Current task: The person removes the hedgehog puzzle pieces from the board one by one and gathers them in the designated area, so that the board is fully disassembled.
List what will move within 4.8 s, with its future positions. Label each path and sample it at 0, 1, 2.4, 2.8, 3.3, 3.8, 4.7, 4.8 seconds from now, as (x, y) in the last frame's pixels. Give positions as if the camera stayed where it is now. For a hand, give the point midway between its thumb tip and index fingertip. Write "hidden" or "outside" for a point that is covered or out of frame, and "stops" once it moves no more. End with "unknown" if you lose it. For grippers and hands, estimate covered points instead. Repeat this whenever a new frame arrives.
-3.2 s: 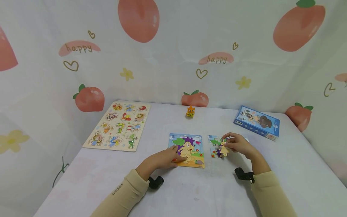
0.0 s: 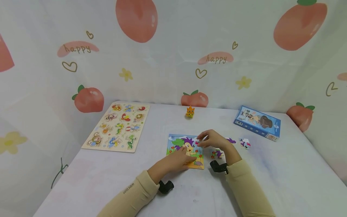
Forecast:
puzzle piece with hedgehog arm and grass: (196, 151) (196, 151) (237, 149) (246, 151) (250, 155) stops
right hand: (196, 143) (194, 149) (236, 142) (248, 147) (253, 152) (252, 153) stops

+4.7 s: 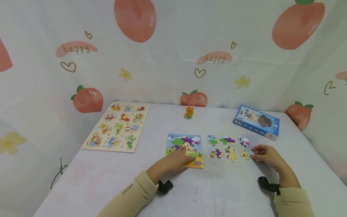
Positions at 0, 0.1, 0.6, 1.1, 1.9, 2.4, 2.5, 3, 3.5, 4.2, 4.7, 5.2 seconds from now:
corner puzzle piece with red apples: hidden hidden hidden (171, 161) (171, 161) (171, 161) (171, 161) (171, 160) (172, 159) (182, 160) (200, 162) (214, 166)
right hand: (251, 155) (251, 154) (251, 154) (236, 145) (182, 146) (171, 155) (171, 155) (171, 155) (172, 153) (181, 154) (200, 156) (212, 160)

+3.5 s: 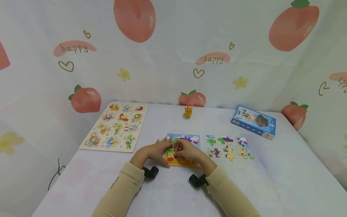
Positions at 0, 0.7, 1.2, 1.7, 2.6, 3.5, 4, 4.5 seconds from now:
corner puzzle piece with red apples: (171, 159) (182, 159) (199, 161) (213, 165) (217, 167) stops
right hand: (171, 152) (180, 153) (199, 156) (211, 159) (216, 165) (216, 169) (209, 161) (187, 156)

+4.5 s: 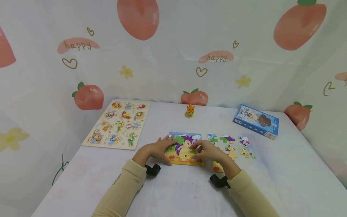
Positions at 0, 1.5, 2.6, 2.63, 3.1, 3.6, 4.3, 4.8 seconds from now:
hedgehog belly and feet puzzle piece: (185, 160) (185, 159) (211, 156) (213, 156) (231, 158) (236, 163) (235, 168) (236, 167)
right hand: (189, 154) (186, 156) (214, 154) (216, 155) (234, 157) (239, 162) (237, 167) (238, 167)

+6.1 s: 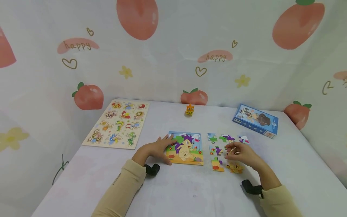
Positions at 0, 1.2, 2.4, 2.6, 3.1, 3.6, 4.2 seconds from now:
corner puzzle piece with gray rock: (197, 159) (197, 158) (212, 157) (222, 157) (241, 162) (253, 166) hidden
right hand: (223, 154) (195, 156) (213, 153) (222, 153) (243, 158) (257, 163) unknown

